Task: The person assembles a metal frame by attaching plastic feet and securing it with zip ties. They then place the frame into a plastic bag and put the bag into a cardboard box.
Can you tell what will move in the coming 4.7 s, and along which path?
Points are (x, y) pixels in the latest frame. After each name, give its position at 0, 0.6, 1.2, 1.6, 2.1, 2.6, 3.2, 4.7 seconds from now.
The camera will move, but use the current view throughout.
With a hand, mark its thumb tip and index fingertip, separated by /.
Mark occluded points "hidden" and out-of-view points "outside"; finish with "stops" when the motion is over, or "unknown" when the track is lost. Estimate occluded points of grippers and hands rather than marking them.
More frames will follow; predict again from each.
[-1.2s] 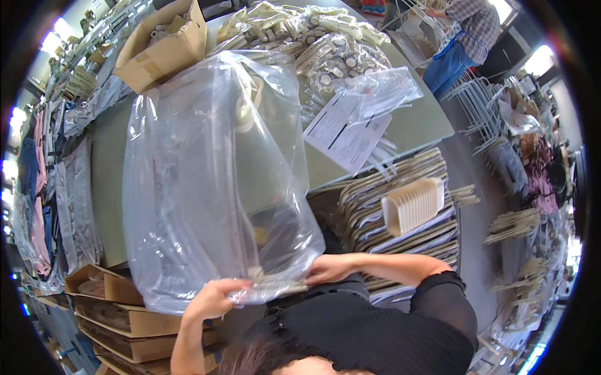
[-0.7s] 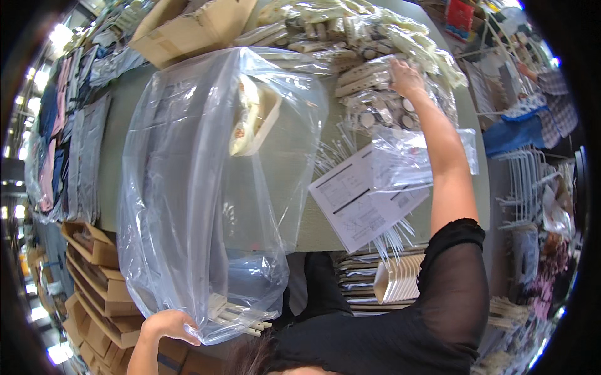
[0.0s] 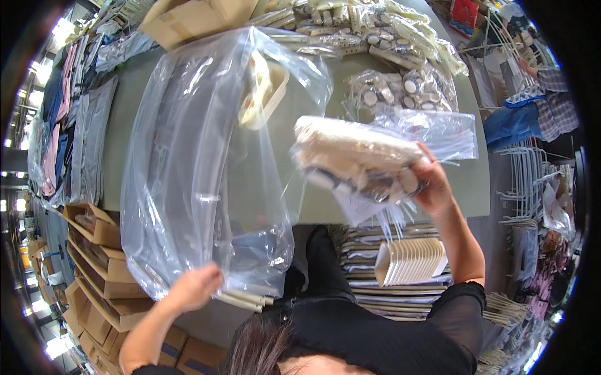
large clear plastic bag with folded gray frame: (208, 169) (172, 267) (197, 227) (212, 186) (220, 175) (223, 181) (207, 208) (185, 210)
packet of caster wheels and plastic parts: (357, 159) (221, 308) (247, 205) (245, 171) (240, 171) stops
left hand: (219, 282)/(216, 280) (218, 302)/(212, 293) (241, 320)/(236, 315) (244, 320)/(243, 316) (250, 298)/(252, 296) (254, 296)/(256, 293) (148, 269)/(149, 263) (188, 276)/(196, 268)
right hand: (416, 167)/(407, 142) (246, 282)/(250, 276) (228, 208)/(236, 196) (226, 174)/(233, 158) (256, 112)/(268, 100) (249, 96)/(265, 83) (298, 275)/(306, 263) (220, 303)/(212, 297)

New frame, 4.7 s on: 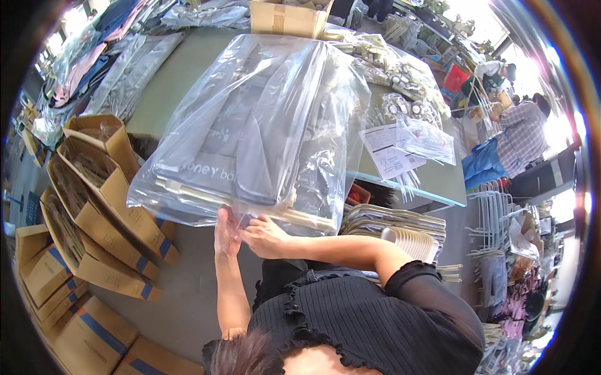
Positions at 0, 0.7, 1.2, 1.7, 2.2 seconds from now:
large clear plastic bag with folded gray frame: (258, 131) (251, 150) (239, 149) (229, 155) (223, 185)
packet of caster wheels and plastic parts: (324, 141) (305, 139) (308, 129) hidden hidden
bundle of short cream rods: (302, 218) (274, 243) (278, 251) hidden hidden
left hand: (214, 211)/(226, 205) (188, 228)/(191, 229) (192, 227)/(197, 228) (187, 236)/(196, 243) (202, 296)/(214, 293)
right hand: (253, 240)/(244, 231) (317, 107)/(317, 91) (316, 92)/(313, 96) (275, 56)/(283, 62) (267, 50)/(273, 59)

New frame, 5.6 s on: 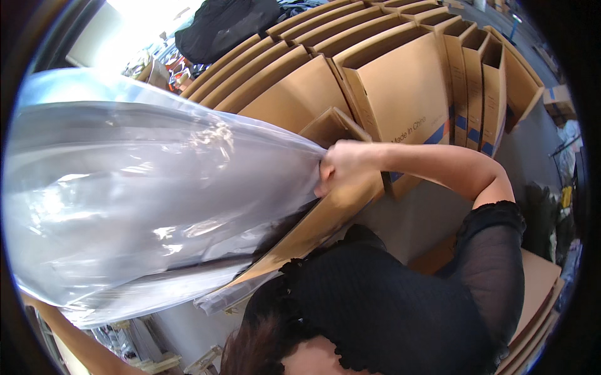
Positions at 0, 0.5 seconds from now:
large clear plastic bag with folded gray frame: (150, 192) (243, 125)
right hand: (325, 191)/(341, 175) (359, 154)/(370, 147)

